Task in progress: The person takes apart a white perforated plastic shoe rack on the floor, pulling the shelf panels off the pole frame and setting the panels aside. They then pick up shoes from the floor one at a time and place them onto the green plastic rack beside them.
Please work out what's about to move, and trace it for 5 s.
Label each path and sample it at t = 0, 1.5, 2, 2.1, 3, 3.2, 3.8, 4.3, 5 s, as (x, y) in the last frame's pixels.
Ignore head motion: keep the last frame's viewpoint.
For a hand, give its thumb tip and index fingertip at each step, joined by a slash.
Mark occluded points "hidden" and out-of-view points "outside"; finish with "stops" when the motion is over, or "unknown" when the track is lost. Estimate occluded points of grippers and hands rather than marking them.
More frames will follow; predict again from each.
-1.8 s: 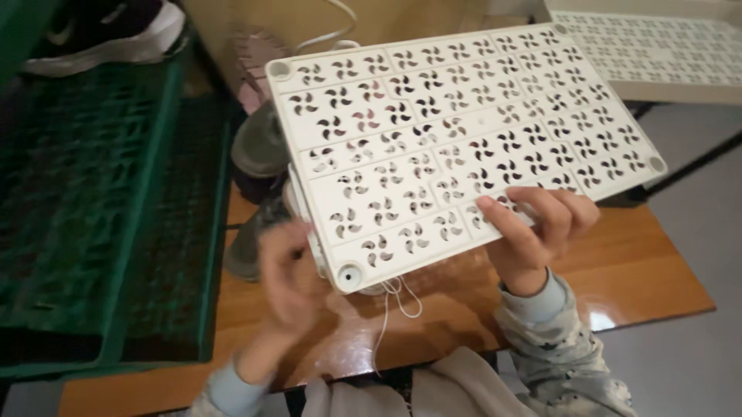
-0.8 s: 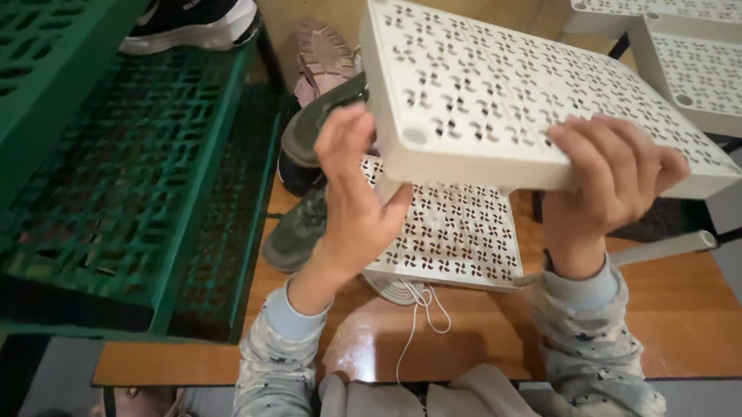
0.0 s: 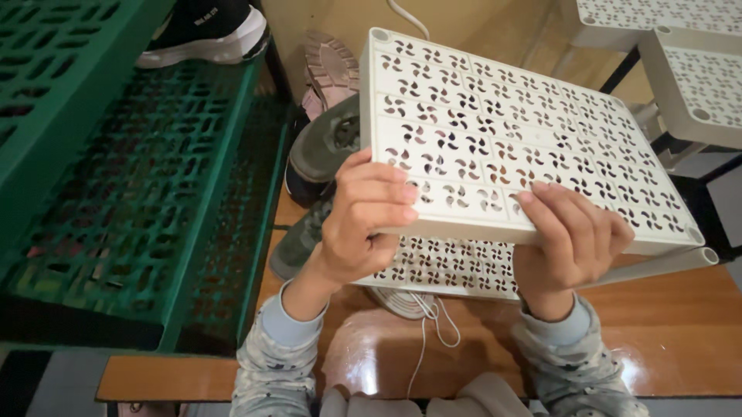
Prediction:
white perforated plastic two-tier rack: (499, 174) (496, 125) (477, 134) (442, 123) (430, 87) (400, 88) (425, 104) (431, 118) (473, 117)
left hand: (390, 209)/(406, 211) (374, 226)/(307, 210) (325, 173)/(300, 181) (461, 241)/(474, 228) (645, 219)/(657, 170) (613, 204)/(621, 168) (611, 256)/(642, 218) (601, 264)/(637, 228) (590, 295)/(633, 294)
right hand: (550, 207)/(525, 194) (699, 107)/outside (622, 205)/(691, 207) (633, 229)/(677, 224) (661, 242)/(698, 186) (657, 245)/(703, 193) (634, 233)/(693, 194) (624, 231)/(694, 201) (618, 218)/(720, 215)

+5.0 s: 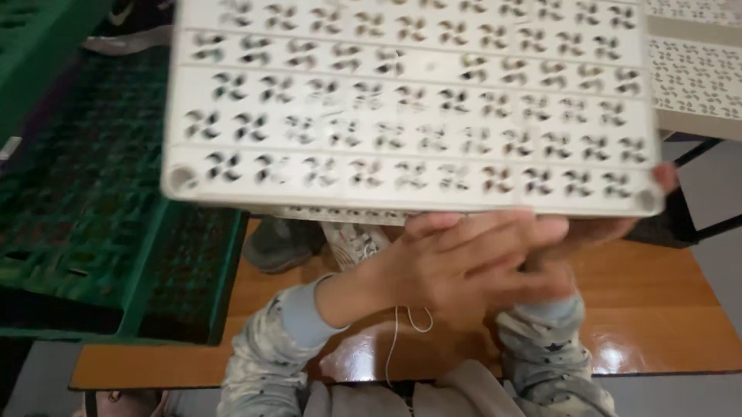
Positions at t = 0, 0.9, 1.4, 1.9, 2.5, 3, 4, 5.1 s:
white perforated plastic two-tier rack: (412, 98) (460, 160) (458, 136) (467, 129) (468, 130) (454, 130) (450, 128) (459, 125)
left hand: (521, 279)/(554, 276) (478, 346)/(457, 320) (565, 270)/(583, 265) (452, 238)/(441, 203) (431, 186)/(418, 121) (414, 187)/(402, 166) (428, 199)/(393, 184) (408, 230)/(402, 189)
right hand: (560, 200)/(655, 196) (607, 105)/(673, 66) (624, 32)/outside (560, 208)/(545, 159) (454, 211)/(443, 110) (422, 202)/(403, 143) (442, 198)/(418, 134) (421, 210)/(401, 156)

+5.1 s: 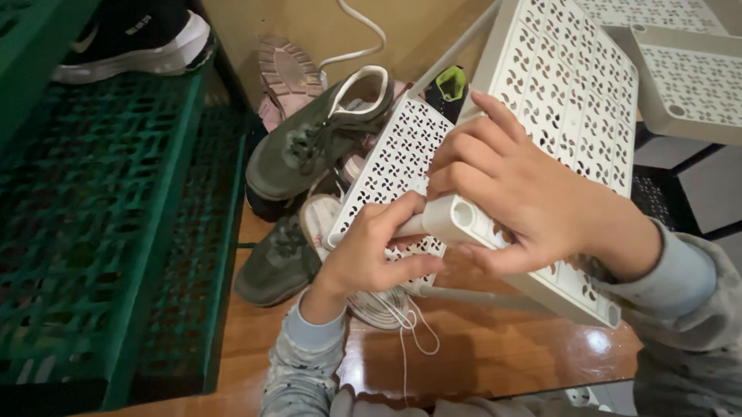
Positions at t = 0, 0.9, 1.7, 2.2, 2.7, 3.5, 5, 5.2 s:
white perforated plastic two-tier rack: (493, 156) (491, 161) (480, 154) (484, 172) (508, 205) (505, 203) (521, 217) (528, 214)
left hand: (443, 264)/(429, 220) (376, 247)/(373, 234) (362, 241)/(357, 228) (373, 244)/(371, 238) (419, 345)/(429, 331) outside (471, 31)/outside (482, 37)/outside
right hand: (466, 247)/(440, 193) (390, 220)/(383, 205) (362, 221)/(349, 209) (494, 68)/(483, 78) (456, 181)/(456, 180) unknown

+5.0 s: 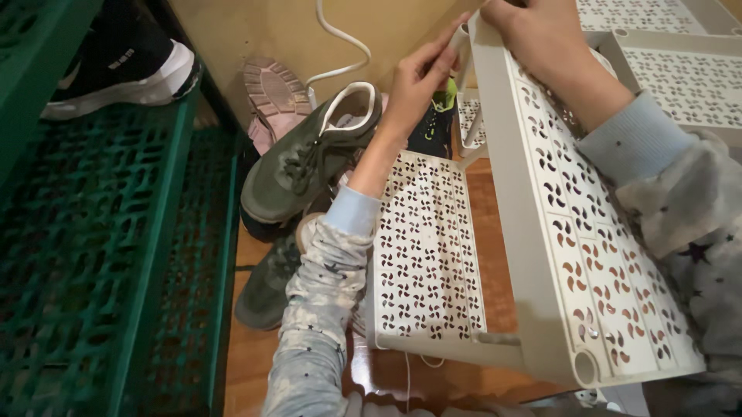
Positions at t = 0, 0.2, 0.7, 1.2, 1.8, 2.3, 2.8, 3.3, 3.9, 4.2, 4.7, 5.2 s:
white perforated plastic two-tier rack: (516, 232) (523, 229) (519, 229) (524, 238) (548, 273) (638, 384) outside (538, 342) (614, 356) (642, 346) (665, 270) (504, 282)
left hand: (453, 53)/(459, 21) (464, 57)/(471, 21) (471, 54)/(466, 32) (483, 69)/(475, 42) (375, 238)/(387, 249) (395, 236)/(406, 247) (460, 195)/(447, 217) (520, 218)/(490, 219) (395, 284)/(376, 245) (445, 305)/(442, 283) (509, 252)/(504, 245) (435, 256)/(446, 237)
right hand: (491, 8)/(497, 13) (508, 11)/(501, 4) (500, 18)/(486, 5) (513, 38)/(502, 11) (635, 112)/(625, 70) outside/(740, 108) (652, 109)/(646, 100) (586, 127)/(582, 104) (710, 202)/(723, 178) (725, 247)/outside (708, 361)/outside (504, 187)/(560, 185)

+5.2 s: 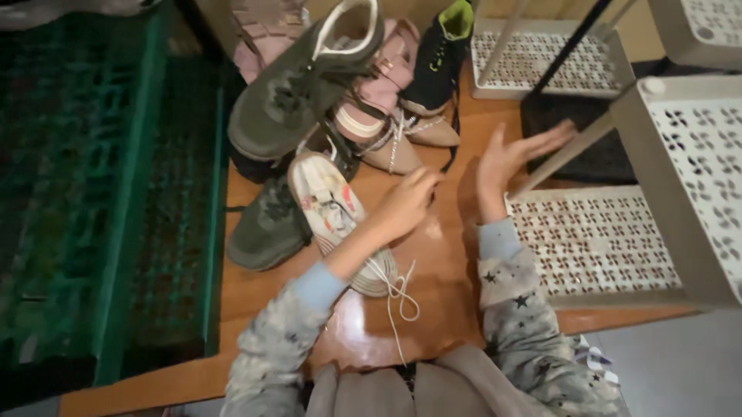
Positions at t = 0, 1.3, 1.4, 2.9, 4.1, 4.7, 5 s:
olive green sneaker with white collar: (301, 83) (294, 85) (291, 79) (91, 36) stops
white sneaker with orange marks and loose laces: (340, 220) (340, 220) (340, 220) (340, 220) (335, 225) (341, 226) (364, 200)
left hand: (425, 198)/(439, 178) (280, 215)/(280, 204) (284, 217)/(285, 207) (166, 162)/(110, 159) (206, 159)/(154, 142) (283, 168)/(284, 154) (326, 176)/(316, 153)
right hand: (506, 126)/(567, 124) (357, 85)/(340, 45) (354, 81)/(343, 45) (158, 73)/outside (299, 188)/(280, 144) (350, 188)/(318, 152) (364, 167)/(331, 130)

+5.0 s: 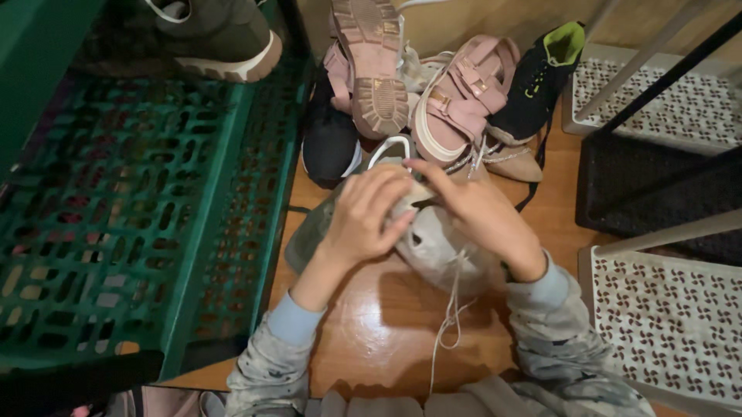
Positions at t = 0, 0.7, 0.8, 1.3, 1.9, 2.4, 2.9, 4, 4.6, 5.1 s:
olive green sneaker with white collar: (325, 220) (325, 220) (325, 220) (325, 220) (325, 220) (325, 220) (325, 220) (325, 220) (357, 222) (358, 259)
white sneaker with orange marks and loose laces: (435, 237) (448, 234) (448, 234) (416, 246) (327, 207) (357, 198) (281, 124) (277, 91) stops
left hand: (403, 209)/(397, 185) (403, 242)/(403, 216) (396, 248)/(403, 218) (402, 235)/(381, 237) (401, 214)/(396, 215) (380, 224)/(367, 192) (321, 200)/(281, 173) (308, 203)/(294, 204) (339, 220)/(336, 210) (338, 222)/(344, 210)
right hand: (442, 204)/(415, 162) (449, 253)/(421, 227) (446, 255)/(428, 232) (451, 212)/(446, 195) (368, 282)/(372, 196) (402, 213)/(400, 173) (295, 128)/(297, 89) (324, 187)/(309, 154) (373, 206)/(377, 181) (372, 238)/(375, 219)

